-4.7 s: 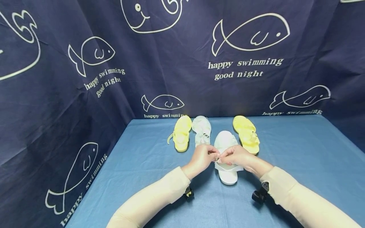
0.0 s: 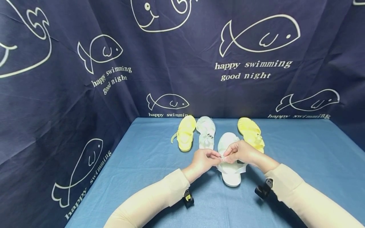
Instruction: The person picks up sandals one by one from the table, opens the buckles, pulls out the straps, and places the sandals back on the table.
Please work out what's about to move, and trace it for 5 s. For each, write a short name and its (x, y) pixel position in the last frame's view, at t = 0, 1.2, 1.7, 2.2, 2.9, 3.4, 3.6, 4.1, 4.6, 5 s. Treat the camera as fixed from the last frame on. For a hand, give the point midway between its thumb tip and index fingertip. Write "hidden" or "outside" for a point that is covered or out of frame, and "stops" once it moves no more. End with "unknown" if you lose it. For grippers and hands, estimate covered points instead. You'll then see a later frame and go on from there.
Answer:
right hand: (228, 160) (232, 159) (233, 162) (237, 159) (242, 144) (238, 137) (236, 138) (233, 143) (232, 141) (236, 138)

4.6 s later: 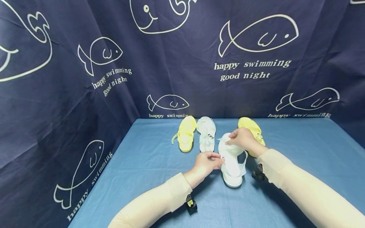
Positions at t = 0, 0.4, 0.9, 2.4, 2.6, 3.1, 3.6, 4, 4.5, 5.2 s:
pale mint-white sandal: (231, 160) (230, 159) (231, 160) (231, 158) (231, 155) (230, 149) (229, 142) (228, 139) stops
left hand: (227, 159) (226, 158) (226, 160) (229, 167) (228, 164) (229, 157) (228, 149) (228, 146) (229, 143) (227, 140)
right hand: (232, 141) (236, 138) (245, 142) (242, 167) (241, 163) (241, 156) (240, 149) (239, 145) (239, 143) (242, 140)

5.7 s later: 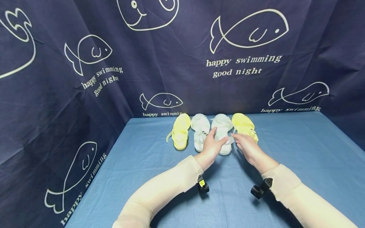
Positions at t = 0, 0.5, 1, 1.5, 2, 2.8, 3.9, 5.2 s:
yellow sandal: (245, 131) (245, 131) (245, 131) (245, 131) (245, 133) (246, 132) (249, 136) (253, 146)
left hand: (226, 132) (237, 130) (246, 134) (251, 137) (253, 139) (255, 142) (258, 145) (258, 156)
right hand: (238, 135) (246, 127) (257, 122) (261, 125) (261, 129) (257, 131) (260, 136) (267, 148)

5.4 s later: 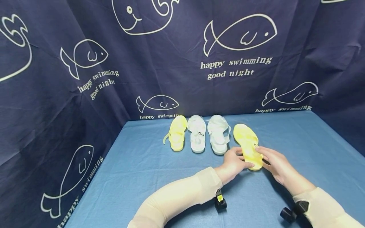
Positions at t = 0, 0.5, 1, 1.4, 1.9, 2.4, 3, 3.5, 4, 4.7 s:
yellow sandal: (249, 146) (249, 149) (250, 151) (251, 152) stops
left hand: (253, 157) (252, 161) (252, 164) (253, 166) (255, 154) (265, 149) (267, 151) (266, 157) stops
right hand: (261, 148) (264, 152) (264, 155) (266, 156) (265, 156) (265, 157) (266, 158) (266, 159) (266, 158) (270, 161)

